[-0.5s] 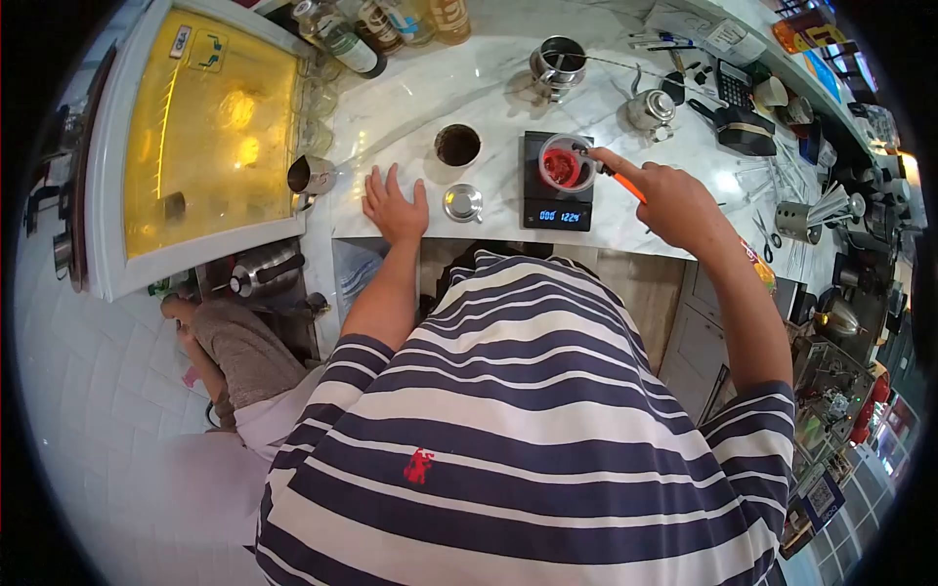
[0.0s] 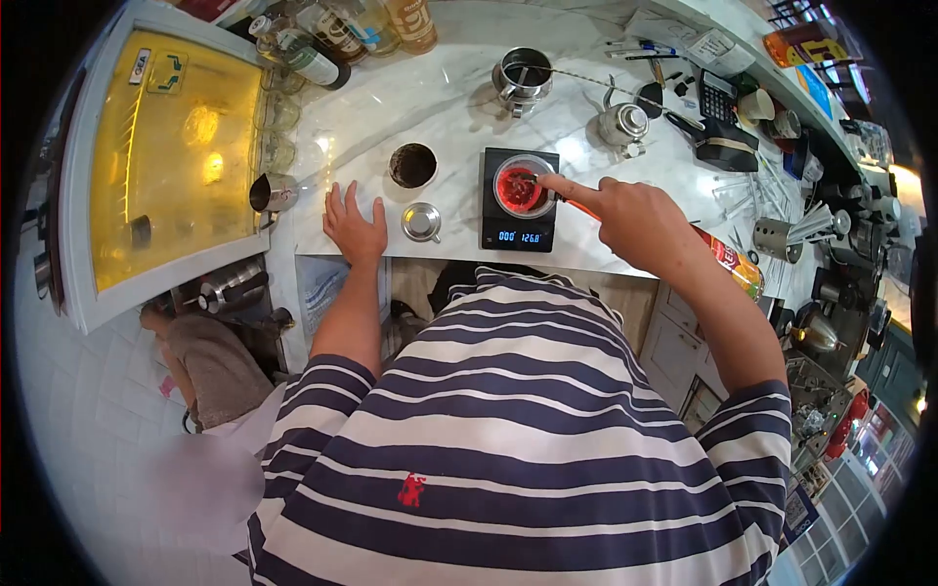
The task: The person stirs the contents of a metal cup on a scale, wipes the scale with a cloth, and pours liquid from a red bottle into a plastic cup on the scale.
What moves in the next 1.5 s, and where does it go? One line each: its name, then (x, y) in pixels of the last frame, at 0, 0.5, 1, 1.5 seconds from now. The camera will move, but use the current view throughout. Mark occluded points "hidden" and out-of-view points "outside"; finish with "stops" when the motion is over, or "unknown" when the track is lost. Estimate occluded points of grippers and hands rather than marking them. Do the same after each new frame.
red syrup bottle with pour spout: (718, 253) (727, 242) (726, 236) (728, 234)

